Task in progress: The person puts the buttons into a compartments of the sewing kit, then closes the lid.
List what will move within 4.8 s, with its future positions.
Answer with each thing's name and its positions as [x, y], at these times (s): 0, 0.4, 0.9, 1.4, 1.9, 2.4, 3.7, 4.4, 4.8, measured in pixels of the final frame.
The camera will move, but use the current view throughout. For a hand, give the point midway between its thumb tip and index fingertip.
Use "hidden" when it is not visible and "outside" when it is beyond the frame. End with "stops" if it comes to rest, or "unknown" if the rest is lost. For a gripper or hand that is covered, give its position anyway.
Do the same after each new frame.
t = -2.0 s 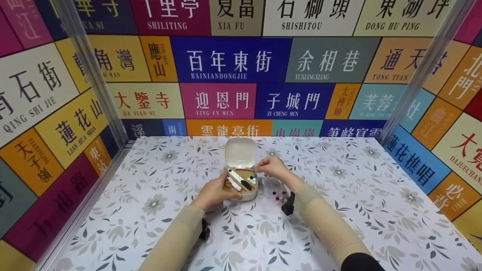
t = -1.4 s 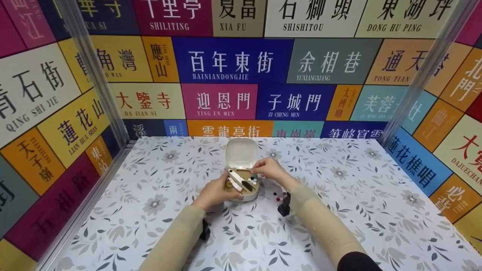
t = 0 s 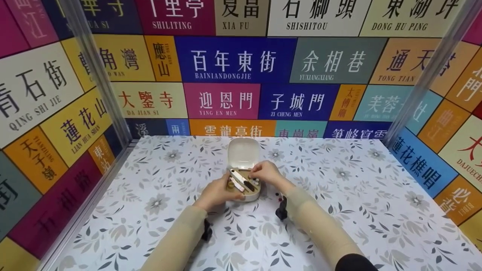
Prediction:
right hand: [255, 172] [255, 172] [257, 171] [269, 170] [285, 176] [292, 184] [293, 191] [294, 187] [294, 183]

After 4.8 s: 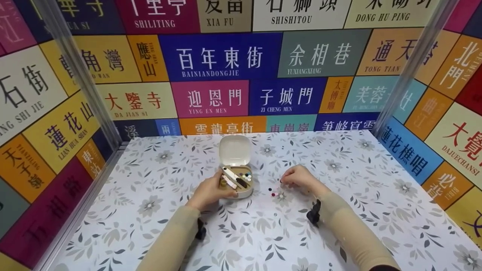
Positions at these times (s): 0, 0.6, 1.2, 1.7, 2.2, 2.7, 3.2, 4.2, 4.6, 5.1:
dark navy button: [281, 181] [279, 175] [278, 170] [277, 170] [276, 168] [274, 165] [271, 164] [264, 163] [260, 164] [256, 165]
right hand: [286, 177] [285, 171] [284, 165] [283, 165] [282, 163] [279, 161] [277, 159] [268, 158] [265, 159] [261, 160]

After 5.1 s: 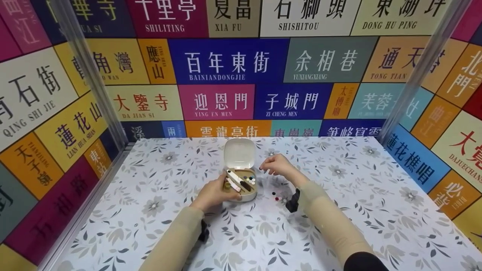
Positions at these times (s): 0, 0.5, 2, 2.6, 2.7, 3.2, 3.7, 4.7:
dark navy button: [261, 169] [257, 170] [251, 174] [250, 176] stops
right hand: [265, 164] [263, 165] [255, 169] [254, 170] [254, 170] [254, 170] [253, 171] [259, 168]

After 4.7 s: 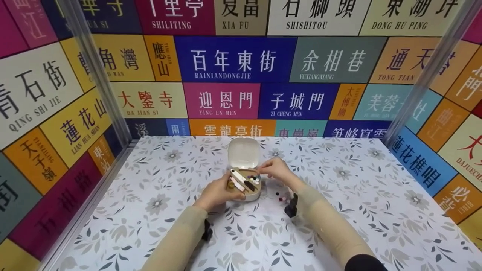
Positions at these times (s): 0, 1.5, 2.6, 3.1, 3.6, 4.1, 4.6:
right hand: [263, 168] [289, 184] stops

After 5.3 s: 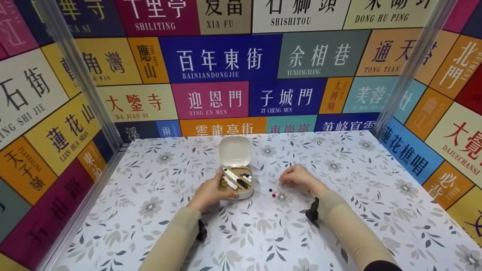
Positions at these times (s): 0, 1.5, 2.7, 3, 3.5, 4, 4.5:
pink button: [280, 181] [279, 171] [273, 168] [271, 168] [266, 167] [261, 168] [256, 168]
right hand: [285, 176] [284, 167] [277, 164] [275, 165] [271, 164] [265, 164] [260, 165]

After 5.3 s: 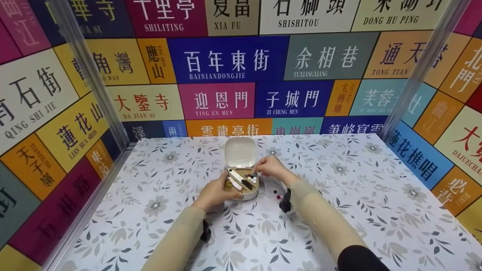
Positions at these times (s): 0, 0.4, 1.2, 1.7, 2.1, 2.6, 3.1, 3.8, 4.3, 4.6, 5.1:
right hand: [259, 167] [257, 168] [257, 168] [258, 167] [267, 166] [282, 174] [287, 179] [287, 189] [286, 192] stops

